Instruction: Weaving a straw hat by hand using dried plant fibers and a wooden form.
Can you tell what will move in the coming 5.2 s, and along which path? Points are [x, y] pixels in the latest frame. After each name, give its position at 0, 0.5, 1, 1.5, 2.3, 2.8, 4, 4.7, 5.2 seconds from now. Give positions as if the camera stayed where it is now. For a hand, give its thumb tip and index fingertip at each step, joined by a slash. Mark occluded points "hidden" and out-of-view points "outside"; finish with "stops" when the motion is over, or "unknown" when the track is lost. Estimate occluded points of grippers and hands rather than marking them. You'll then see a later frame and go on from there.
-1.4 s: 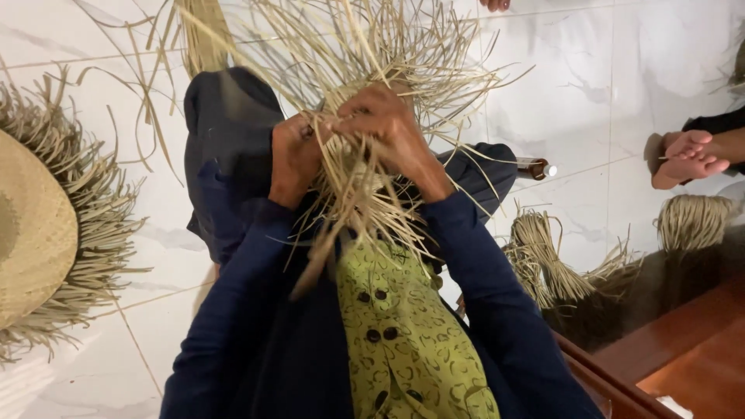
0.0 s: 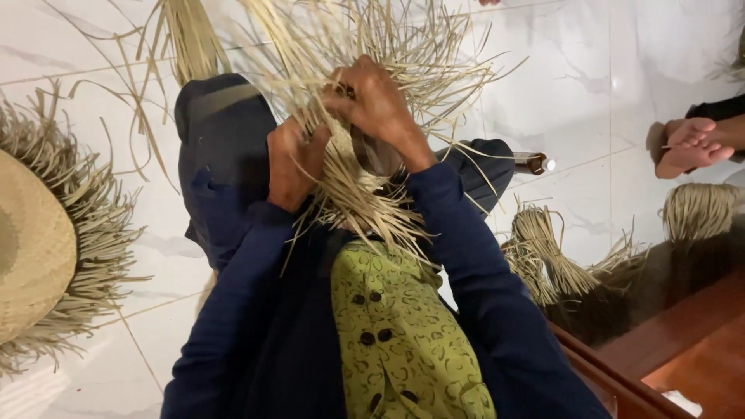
left hand: [323, 133]/[322, 117] [319, 126]/[320, 128] [332, 126]/[323, 137] [331, 128]/[327, 126] [333, 124]/[325, 120] [337, 124]/[325, 123] [338, 125]/[341, 124] [341, 122]/[334, 127] [333, 124]/[334, 119]
right hand: [327, 106]/[331, 96] [335, 121]/[330, 99] [330, 115]/[339, 123] [340, 124]/[345, 125] [334, 117]/[343, 116] [330, 106]/[340, 104] [358, 124]/[349, 114] [353, 107]/[358, 114] [359, 113]/[363, 119]

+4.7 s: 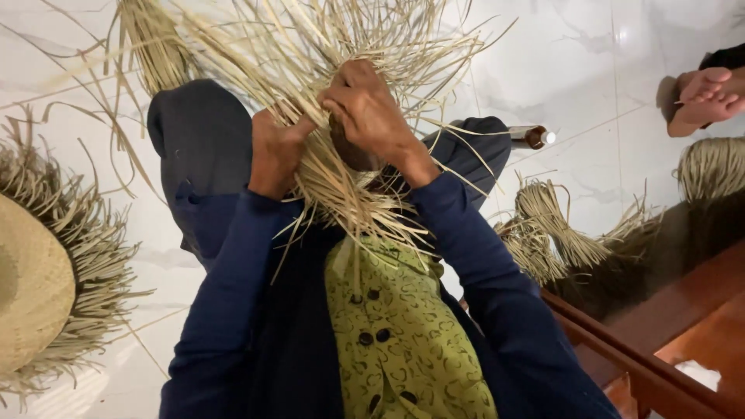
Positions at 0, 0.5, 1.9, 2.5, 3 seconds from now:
partly woven straw hat on wooden form: [349, 116] [348, 120] [340, 102] stops
left hand: [312, 119]/[307, 125] [308, 122]/[308, 116] [318, 106]/[313, 111] [313, 93]/[295, 131] [315, 106]/[313, 113]
right hand: [322, 103]/[329, 109] [330, 108]/[335, 114] [396, 61]/[393, 69] [360, 135]/[347, 130] [441, 90]/[468, 55]

